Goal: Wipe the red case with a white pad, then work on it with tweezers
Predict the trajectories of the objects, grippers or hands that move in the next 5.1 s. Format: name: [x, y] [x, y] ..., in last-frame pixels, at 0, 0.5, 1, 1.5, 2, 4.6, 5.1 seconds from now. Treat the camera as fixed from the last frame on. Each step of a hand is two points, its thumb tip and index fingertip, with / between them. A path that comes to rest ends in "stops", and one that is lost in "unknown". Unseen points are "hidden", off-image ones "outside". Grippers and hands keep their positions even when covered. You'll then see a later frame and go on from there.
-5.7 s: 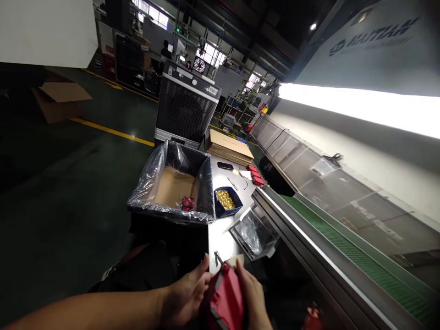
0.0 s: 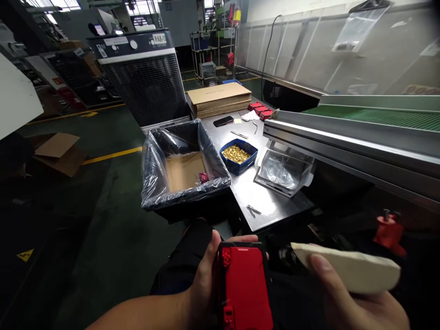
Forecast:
red and black case: [245, 288] [240, 284] [240, 282] [238, 281] [234, 270] [207, 269] [206, 262]
off-white pad: [347, 269] [324, 270] [315, 272] [283, 203] [285, 199] [279, 203] [279, 203]
left hand: [215, 232]/[253, 240] [213, 230]/[248, 238] [214, 230]/[247, 238] [214, 229]/[248, 239] [210, 224]/[242, 236] [215, 286]/[172, 236] [221, 317]/[173, 234]
right hand: [308, 251]/[312, 267] [294, 257]/[293, 261] [283, 257]/[285, 256] [276, 204]/[286, 205] [279, 200]/[292, 199] unknown

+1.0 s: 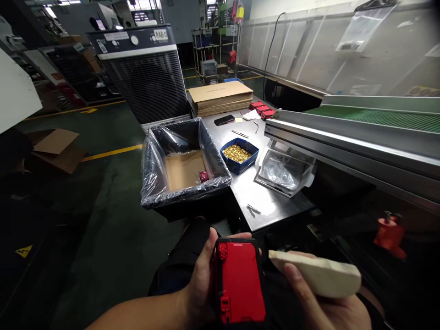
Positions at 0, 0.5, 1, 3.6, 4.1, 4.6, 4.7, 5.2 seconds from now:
red and black case: [241, 281] [238, 280] [234, 269] [208, 269] [207, 261] [222, 255] [226, 259] [229, 267]
off-white pad: [316, 273] [284, 203] [285, 199] [281, 203] stops
left hand: [215, 228]/[247, 238] [215, 228]/[249, 238] [211, 223]/[243, 235] [217, 286]/[173, 235] [223, 317]/[174, 232] [220, 284]/[218, 214] [233, 297]/[232, 224] [241, 312]/[252, 236]
right hand: [284, 258]/[285, 256] [277, 204]/[286, 205] [280, 200]/[293, 200] unknown

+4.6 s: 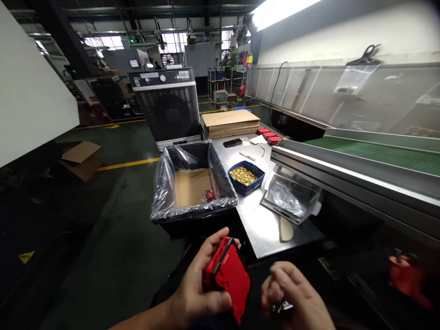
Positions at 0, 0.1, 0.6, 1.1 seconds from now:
red and black case: [229, 277] [232, 282] [235, 291] [238, 299]
left hand: [226, 306]/[225, 235] [238, 322]/[239, 246] outside/[258, 260] outside/[259, 265]

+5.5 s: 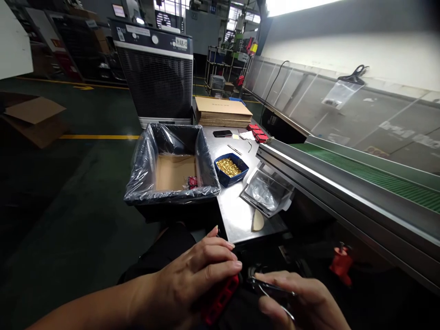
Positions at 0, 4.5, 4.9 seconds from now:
red and black case: [220, 299] [217, 298] [214, 291]
left hand: [217, 306]/[240, 269] [226, 326]/[243, 269] [214, 326]/[239, 260]

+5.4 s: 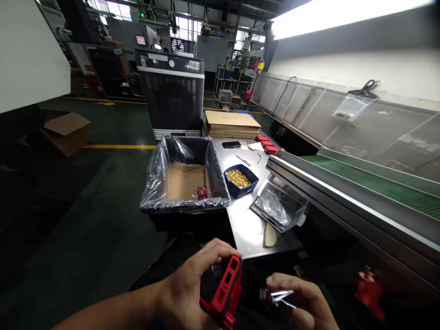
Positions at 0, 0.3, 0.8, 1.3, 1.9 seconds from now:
red and black case: [223, 290] [223, 282] [219, 285] [213, 277] [205, 275]
small metal clipper-style tweezers: [275, 272] [267, 260] [258, 248] [250, 234] [252, 235]
left hand: outside/[242, 261] outside/[234, 251] outside/[231, 250] [188, 279]/[217, 228] [183, 278]/[207, 234]

